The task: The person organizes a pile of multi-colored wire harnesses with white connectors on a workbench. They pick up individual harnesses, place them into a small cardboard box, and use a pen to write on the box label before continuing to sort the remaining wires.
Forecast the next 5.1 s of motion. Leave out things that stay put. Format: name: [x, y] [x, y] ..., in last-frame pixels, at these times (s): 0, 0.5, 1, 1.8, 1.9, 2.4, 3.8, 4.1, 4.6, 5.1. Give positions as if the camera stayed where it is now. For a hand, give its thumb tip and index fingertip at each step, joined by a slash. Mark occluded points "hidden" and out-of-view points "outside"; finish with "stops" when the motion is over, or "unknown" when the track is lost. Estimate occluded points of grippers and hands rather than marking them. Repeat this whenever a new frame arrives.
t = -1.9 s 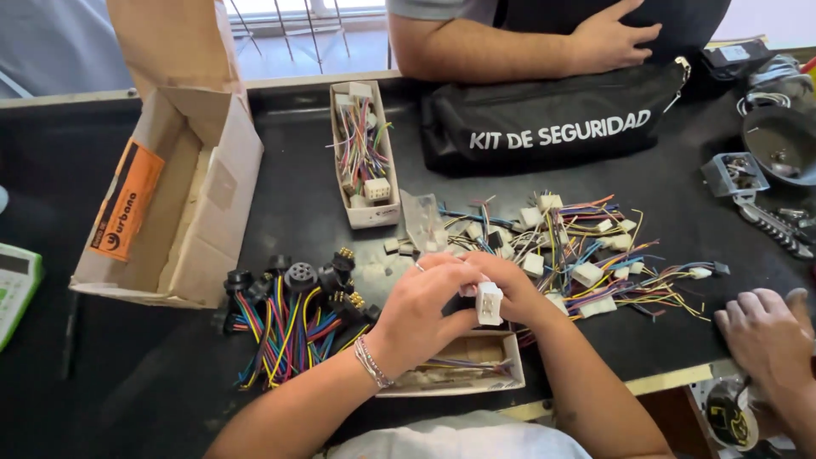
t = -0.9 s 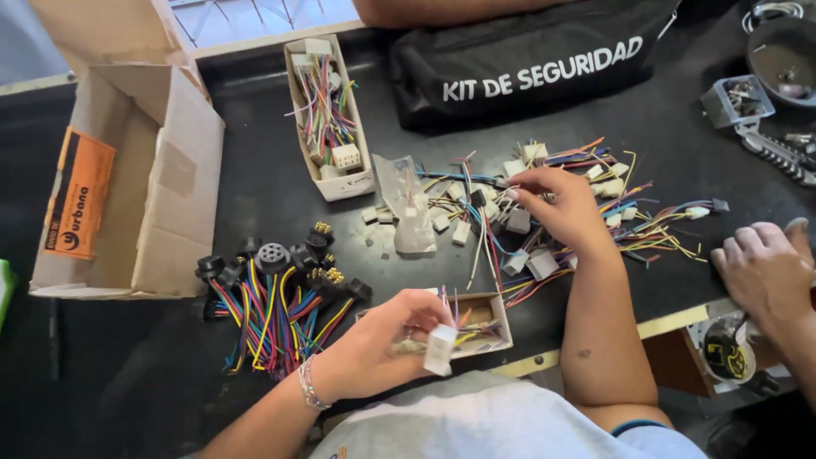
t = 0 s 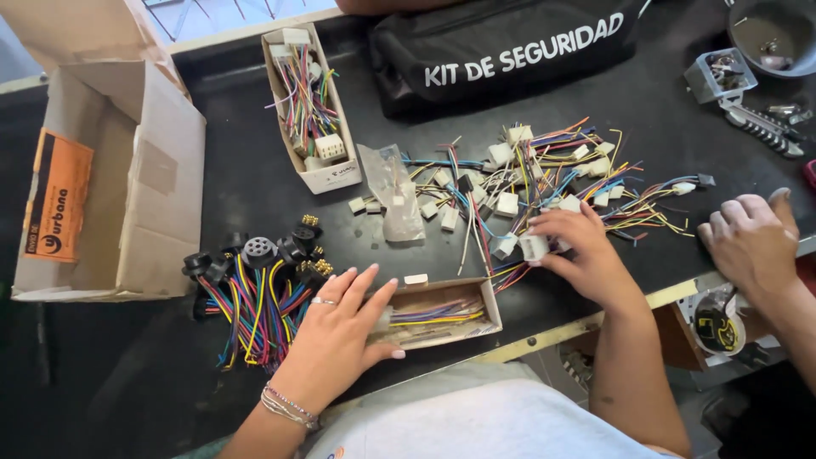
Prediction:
wire harness with white connector: [532, 250] [572, 265] [485, 297] [449, 278] [441, 281] [404, 315] [392, 317] stops
wire harness with white connector: [570, 204] [570, 204] [570, 204] [570, 204] [570, 204] [570, 204] [463, 230] [449, 227] [448, 229] [410, 234]
left hand: [402, 353]/[395, 283] [426, 346]/[425, 279] [500, 320]/[484, 286] [438, 310]/[424, 263] [421, 309]/[410, 268] [371, 356]/[370, 310] [457, 262]/[447, 222] [432, 234]/[434, 217] [429, 237]/[431, 220] [384, 257]/[358, 223]
right hand: [538, 259]/[535, 234] [564, 284]/[574, 242] [493, 298]/[494, 266] [501, 276]/[491, 259] [508, 277]/[496, 260] [470, 323]/[462, 305] [451, 248]/[450, 207] [436, 238]/[441, 206] [432, 198]/[420, 206] [468, 210]/[451, 213]

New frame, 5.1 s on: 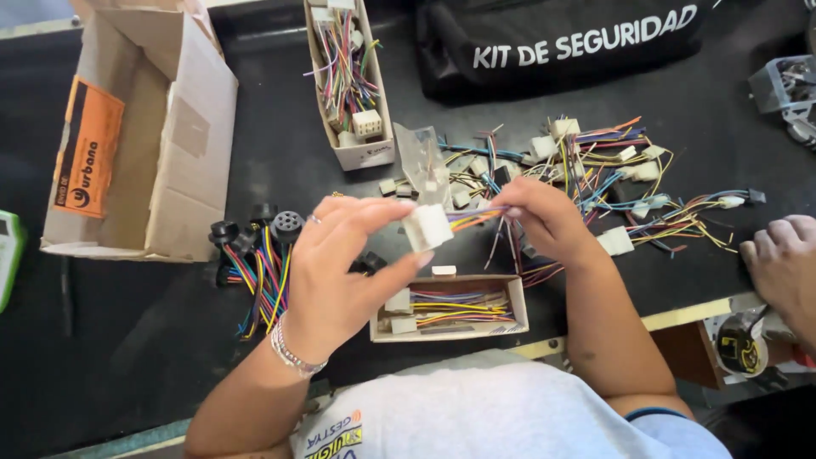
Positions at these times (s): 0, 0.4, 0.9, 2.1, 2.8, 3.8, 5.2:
wire harness with white connector: [446, 223] [439, 311] [469, 307] [469, 307] [469, 307] hidden hidden
wire harness with white connector: [570, 239] [570, 239] [568, 242] [581, 204] [484, 251] [428, 300] [444, 303]
wire harness with large white connector: [612, 242] [612, 242] [612, 242] [612, 242] [612, 242] [612, 242] [668, 245]
left hand: [428, 250]/[406, 211] [406, 328]/[407, 296] [447, 352]/[459, 317] [502, 303]/[515, 239] [495, 263]/[484, 233] [400, 316]/[401, 281] [416, 309]/[414, 271]
right hand: [510, 204]/[491, 206] [533, 310]/[515, 295] [550, 247]/[544, 233] [597, 225]/[597, 170] [481, 245]/[467, 236] [490, 300]/[486, 288] [659, 262]/[711, 219]

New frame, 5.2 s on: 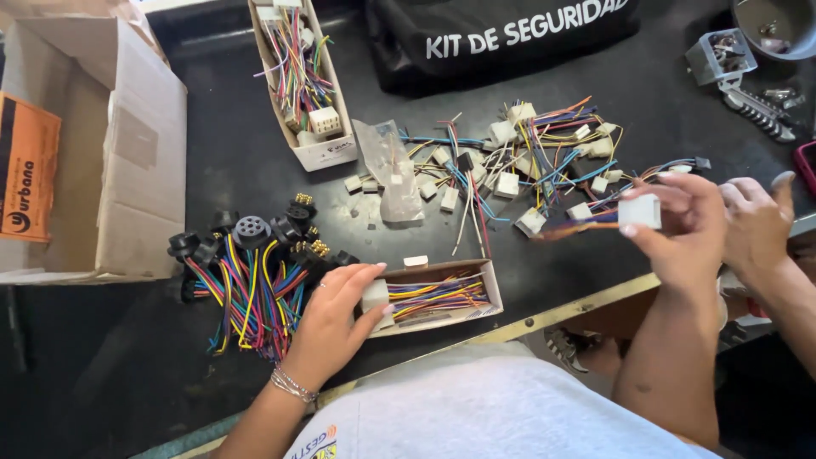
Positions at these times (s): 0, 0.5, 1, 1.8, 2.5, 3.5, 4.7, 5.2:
wire harness with large white connector: [622, 217] [483, 302] [402, 285] [392, 289] [419, 298] stops
wire harness with white connector: [530, 222] [530, 222] [530, 222] [530, 222] [529, 226] [537, 298] [458, 285] [458, 285]
wire harness with wide white connector: [581, 213] [581, 213] [581, 213] [581, 213] [581, 213] [581, 213] [586, 217] [607, 219]
left hand: [387, 305]/[382, 267] [465, 325]/[469, 288] [411, 301]/[399, 262] [365, 322]/[373, 302] [405, 342]/[410, 307] [441, 334]/[428, 268] [401, 325]/[402, 296] [390, 324]/[391, 301]
right hand: [616, 234]/[658, 188] [478, 302]/[492, 269] [438, 287]/[435, 256] [486, 267]/[482, 256] [541, 240]/[531, 221] [555, 321]/[568, 266] [601, 237]/[581, 202] [601, 228]/[607, 205]

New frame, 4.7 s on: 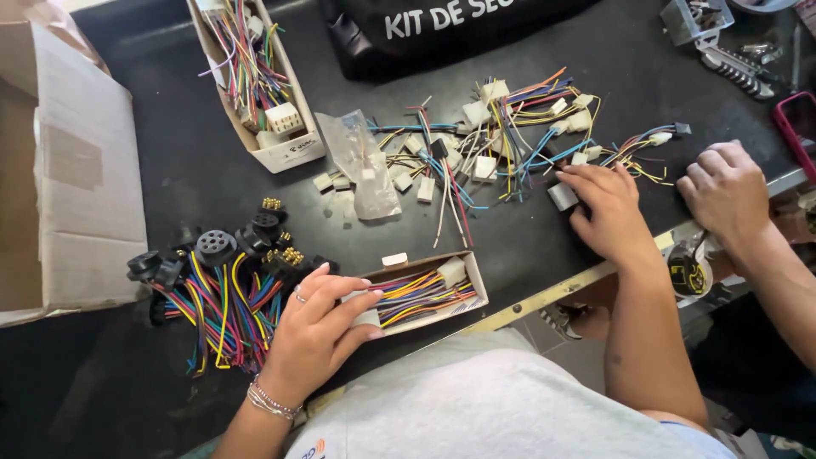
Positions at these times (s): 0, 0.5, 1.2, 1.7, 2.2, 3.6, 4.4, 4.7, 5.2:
wire harness with wide white connector: [565, 195] [584, 198] [535, 265] [486, 300] [450, 249] [213, 43] stops
wire harness with cream multi-pin connector: [495, 93] [495, 93] [495, 93] [495, 93] [495, 93] [495, 93] [525, 83] [568, 112] [569, 133]
left hand: [380, 327]/[378, 297] [368, 328]/[367, 304] [404, 337]/[403, 301] [401, 321]/[397, 312] [359, 287]/[372, 281] [355, 266]/[335, 206] [355, 293]/[349, 261] [358, 289]/[353, 258] [381, 288]/[372, 248]
right hand: [582, 212]/[559, 179] [580, 205]/[584, 182] [542, 290]/[558, 250] [504, 316]/[517, 263] [487, 287]/[492, 224] [504, 179]/[511, 158] [554, 118]/[551, 104] [574, 121]/[574, 117] [569, 139]/[575, 133]

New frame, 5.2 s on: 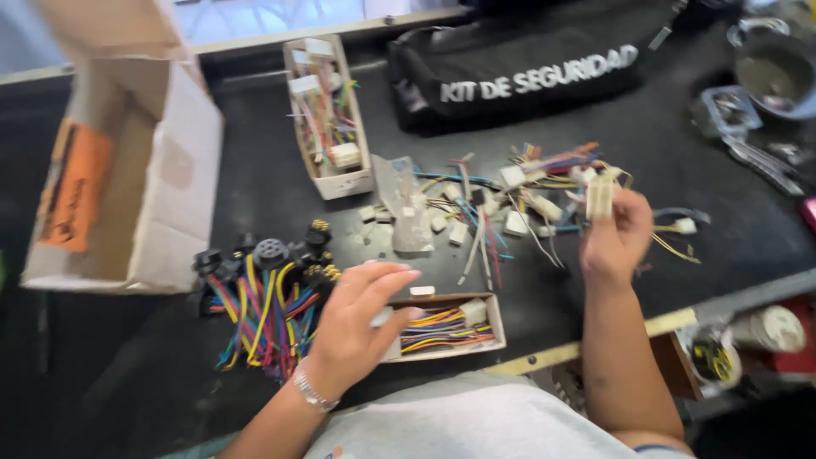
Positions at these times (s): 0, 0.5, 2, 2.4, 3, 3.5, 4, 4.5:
wire harness with cream multi-pin connector: [599, 201] [452, 267] [332, 137] [329, 150] [326, 162] stops
wire harness with oblong cream connector: [546, 208] [546, 208] [546, 208] [546, 208] [546, 208] [546, 208] [566, 208] [590, 207]
left hand: [418, 310]/[415, 274] [464, 277]/[461, 234] [335, 124]/[344, 126] [324, 144]/[343, 149] [335, 117]/[344, 84] [336, 132]/[345, 96] [376, 367]/[376, 327] [386, 385]/[383, 361]
right hand: [599, 206]/[605, 202] [472, 263]/[470, 239] [488, 221]/[465, 220] [485, 223]/[463, 224] [481, 227]/[460, 228] [455, 251]/[443, 227] [505, 231]/[508, 205] [586, 217]/[597, 209]

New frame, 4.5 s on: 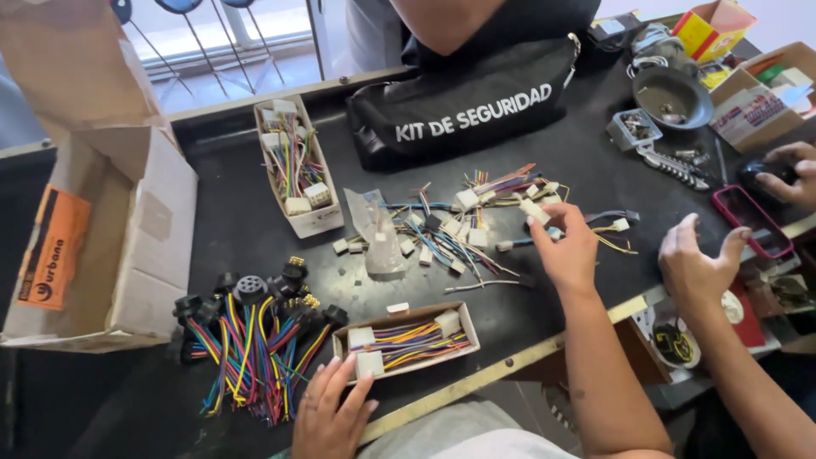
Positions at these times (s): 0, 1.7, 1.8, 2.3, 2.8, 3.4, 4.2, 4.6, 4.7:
wire harness with oblong cream connector: [535, 213] [507, 287] stops
wire harness with white connector: hidden [493, 226] [498, 227] [478, 323] [451, 329] [448, 329] [444, 339] stops
left hand: [374, 402]/[368, 376] outside/[426, 457] outside/[420, 455] [440, 376]/[417, 335] [410, 363]/[411, 339] [413, 388]/[415, 334] [403, 375]/[403, 337] stops
right hand: [533, 222]/[542, 214] [502, 237]/[491, 207] [507, 239]/[499, 206] [496, 333]/[496, 280] [466, 336]/[451, 313] [472, 342]/[459, 326] [508, 239]/[506, 222] [500, 204]/[483, 183] [500, 200]/[487, 183]

